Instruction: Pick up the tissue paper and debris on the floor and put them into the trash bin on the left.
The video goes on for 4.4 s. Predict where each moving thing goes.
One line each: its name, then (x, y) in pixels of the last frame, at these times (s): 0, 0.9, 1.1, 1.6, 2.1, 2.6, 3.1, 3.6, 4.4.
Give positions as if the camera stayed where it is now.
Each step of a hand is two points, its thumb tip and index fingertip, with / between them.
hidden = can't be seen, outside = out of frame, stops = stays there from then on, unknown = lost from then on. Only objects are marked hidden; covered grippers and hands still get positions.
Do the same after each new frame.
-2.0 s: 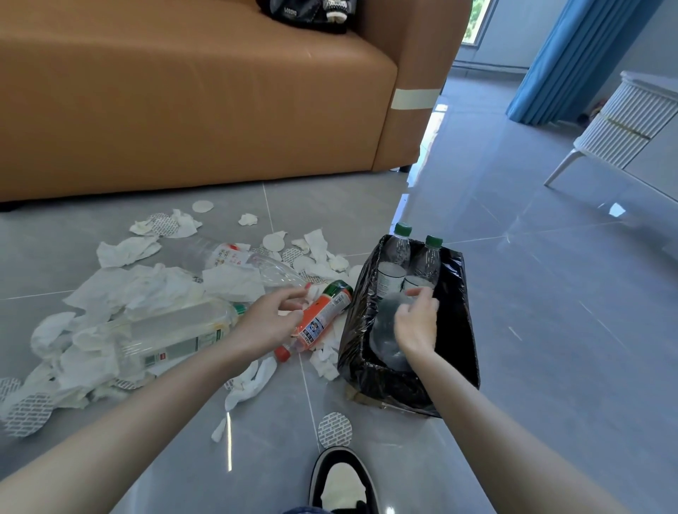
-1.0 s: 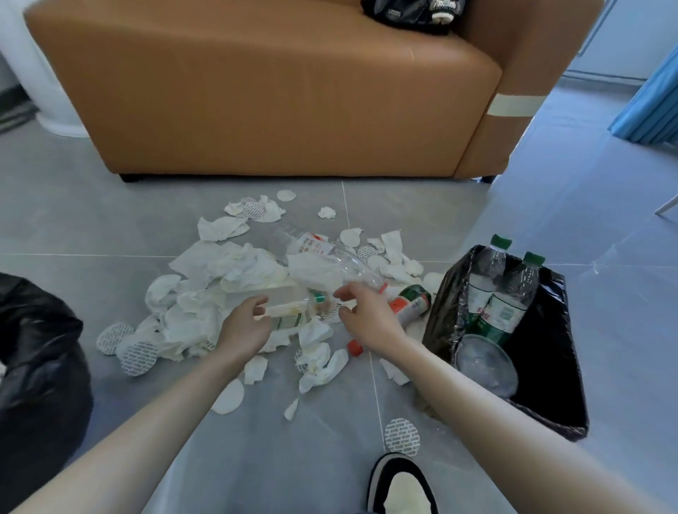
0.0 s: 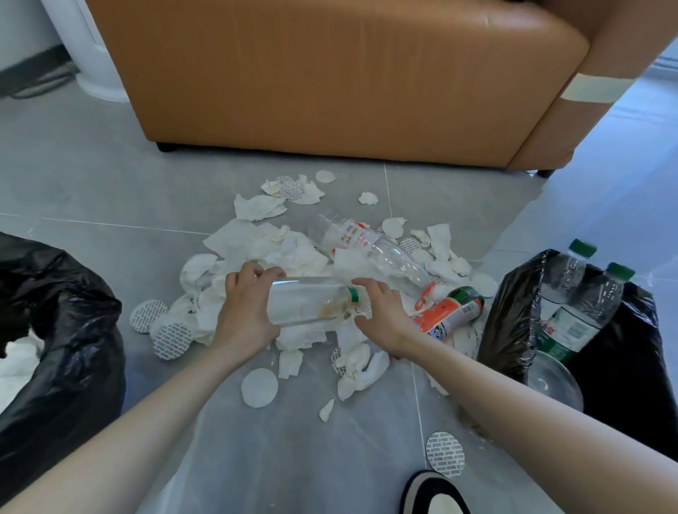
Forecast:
large clear bottle with green cap: (307, 301) (514, 262) (639, 288) (639, 348) (571, 317) stops
left hand: (273, 323)/(283, 272) (466, 342)/(461, 243) (540, 316)/(560, 253) (553, 342)/(586, 277) (473, 299)/(480, 253) (375, 311)/(384, 277) (276, 356)/(277, 316) (295, 364)/(300, 319) (254, 333)/(271, 318)
right hand: (357, 315)/(354, 279) (654, 175)/(647, 185) outside (677, 287)/outside (614, 293)/(646, 245) (468, 353)/(452, 338) (367, 382)/(351, 344) (351, 381)/(341, 363) (355, 339)/(360, 348)

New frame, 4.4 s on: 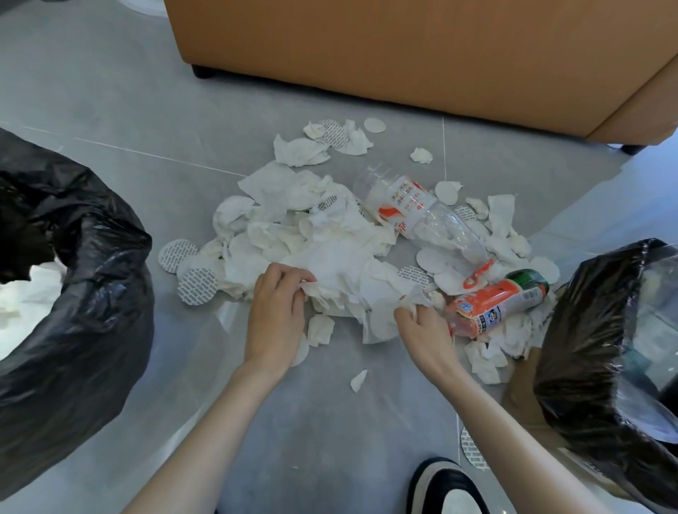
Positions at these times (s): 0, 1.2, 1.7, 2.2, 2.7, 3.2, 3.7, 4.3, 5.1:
bunch of white tissue scraps: (344, 284) (35, 101) outside outside stops
bunch of white tissue scraps: hidden hidden hidden hidden (315, 271) (337, 268) (336, 270) (328, 267) (355, 178)
left hand: (291, 290)/(311, 276) outside outside outside (264, 205)/(269, 174) (331, 303)/(318, 274) (313, 303)/(322, 286) (273, 265)/(278, 247) (277, 129)/(270, 106)
right hand: (401, 312)/(408, 323) (49, 90)/(50, 91) outside (105, 211)/(110, 191) (347, 269)/(340, 249) (351, 309)/(340, 280) (350, 304)/(354, 297) (375, 302)/(370, 303) (434, 207)/(423, 203)

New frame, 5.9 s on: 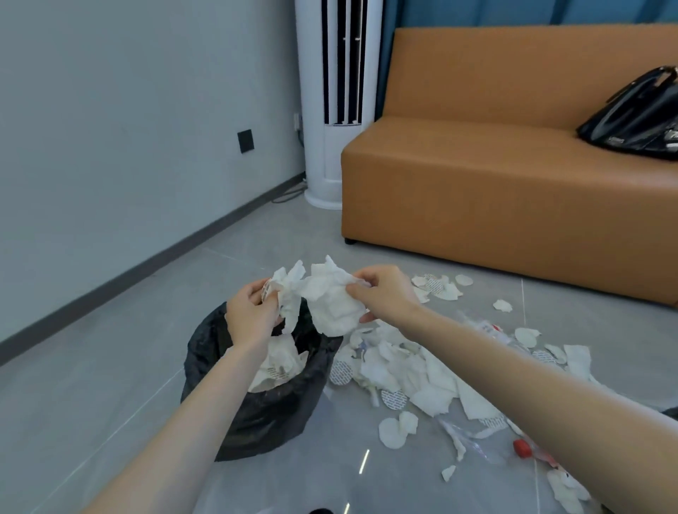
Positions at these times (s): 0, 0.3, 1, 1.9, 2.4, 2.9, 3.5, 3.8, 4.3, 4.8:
bunch of white tissue scraps: (321, 295) (273, 327) (268, 358) (278, 364) stops
wad of tissue and clear plastic film: hidden hidden hidden hidden (412, 419) (410, 422) (405, 430) (405, 432) (402, 433) (397, 435)
left hand: (274, 290)/(270, 278) (242, 318)/(235, 304) (285, 382)/(298, 356) (300, 304)/(303, 287) (392, 344)/(394, 326) (395, 444)/(412, 414) (395, 443)/(401, 420) (396, 444)/(396, 433) (401, 444)/(395, 442) (394, 450)/(386, 417)
right hand: (351, 286)/(344, 289) (308, 316)/(296, 311) (339, 363)/(312, 348) (403, 353)/(387, 339) (473, 401)/(460, 385) (448, 464)/(448, 421) (444, 476)/(455, 479) (468, 441)/(471, 453) (433, 462)/(437, 466) (464, 408)/(461, 409)

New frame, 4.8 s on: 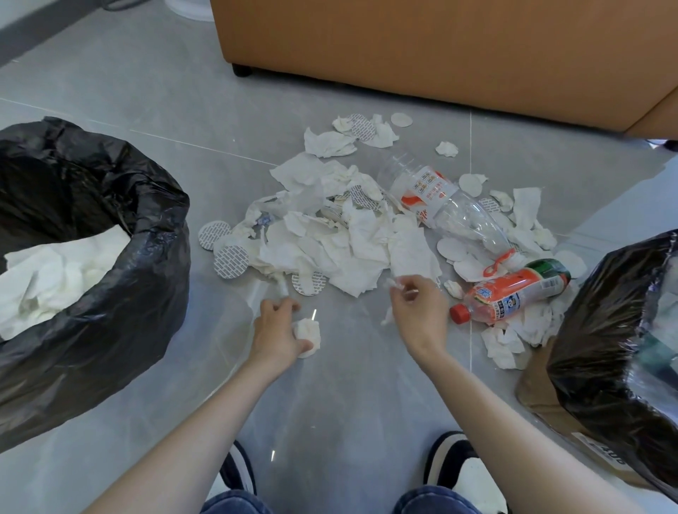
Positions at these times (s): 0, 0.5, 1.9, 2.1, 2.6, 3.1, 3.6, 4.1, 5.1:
wad of tissue and clear plastic film: (307, 334) (318, 298) (85, 29) outside outside outside outside outside (53, 252)
thin clear plastic strip: hidden hidden hidden hidden hidden hidden (66, 173) (66, 173) (10, 146)
left hand: (311, 344)/(300, 307) (299, 323)/(290, 322) (145, 88)/(135, 82) outside outside (118, 178)/(96, 150) outside (61, 238)/(40, 189) (24, 65)/(32, 67)
right hand: (396, 284)/(393, 286) (362, 299)/(360, 300) (231, 91)/(235, 86) (60, 57)/(57, 58) (45, 178)/(39, 152) (183, 191)/(166, 172) (162, 212)/(135, 194) (187, 213)/(157, 192) (158, 193)/(147, 174)

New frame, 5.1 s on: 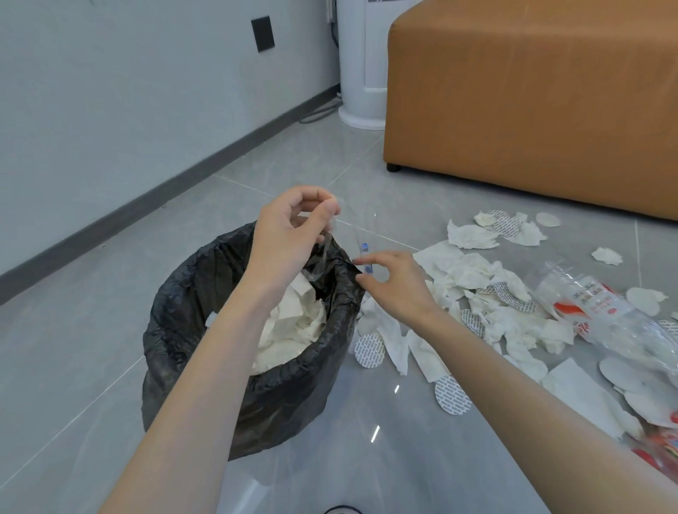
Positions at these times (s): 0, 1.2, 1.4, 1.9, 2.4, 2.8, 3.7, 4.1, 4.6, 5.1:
bunch of crumpled white tissues: hidden hidden (446, 349) (446, 349) (465, 372) (445, 399) (468, 364) (477, 401) (466, 417) (470, 419)
left hand: (335, 201)/(338, 202) (346, 230)/(353, 207) (415, 253)/(426, 234) (407, 324)/(380, 295) (458, 368)/(440, 336) (437, 417)/(418, 347) (407, 377)/(414, 359) (436, 398)/(424, 400) (447, 407)/(435, 397) (443, 410)/(431, 391)
right hand: (356, 276)/(350, 260) (425, 272)/(409, 258) (475, 304)/(460, 292) (508, 374)/(489, 354) (501, 402)/(504, 377) (463, 421)/(461, 375) (534, 361)/(528, 355) (526, 395)/(524, 403) (529, 439)/(514, 424) (515, 431)/(527, 397)

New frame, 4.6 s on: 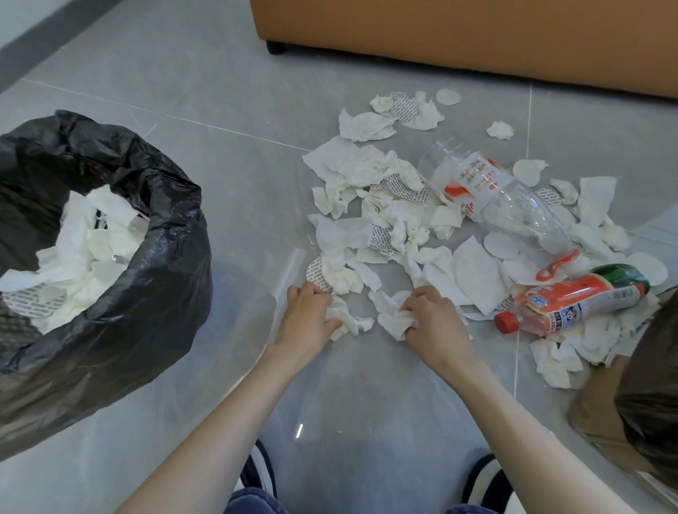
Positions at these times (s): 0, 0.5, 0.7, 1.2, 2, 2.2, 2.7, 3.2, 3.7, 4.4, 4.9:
bunch of crumpled white tissues: (369, 316) (374, 316) (374, 313) (328, 161) (128, 247) (96, 253) stops
small wad of tissue and paper seals: hidden hidden hidden hidden (336, 278) (336, 278) (336, 278) (336, 278) (336, 278) (371, 297) (359, 299)
left hand: (339, 314)/(330, 305) (334, 318)/(324, 302) (332, 315)/(324, 305) (270, 153)/(265, 145) outside outside (142, 224)/(163, 252) (171, 136)/(185, 105) (368, 250)/(358, 204) (344, 270)/(354, 259) (313, 298)/(315, 291)
right hand: (415, 324)/(404, 313) (404, 320)/(416, 286) (404, 308)/(415, 286) (345, 134)/(349, 133) (68, 212)/(62, 133) (108, 167)/(92, 111) (223, 187)/(204, 154) (324, 197)/(315, 173) (452, 286)/(462, 260) (434, 291)/(435, 294) (400, 290)/(404, 266)

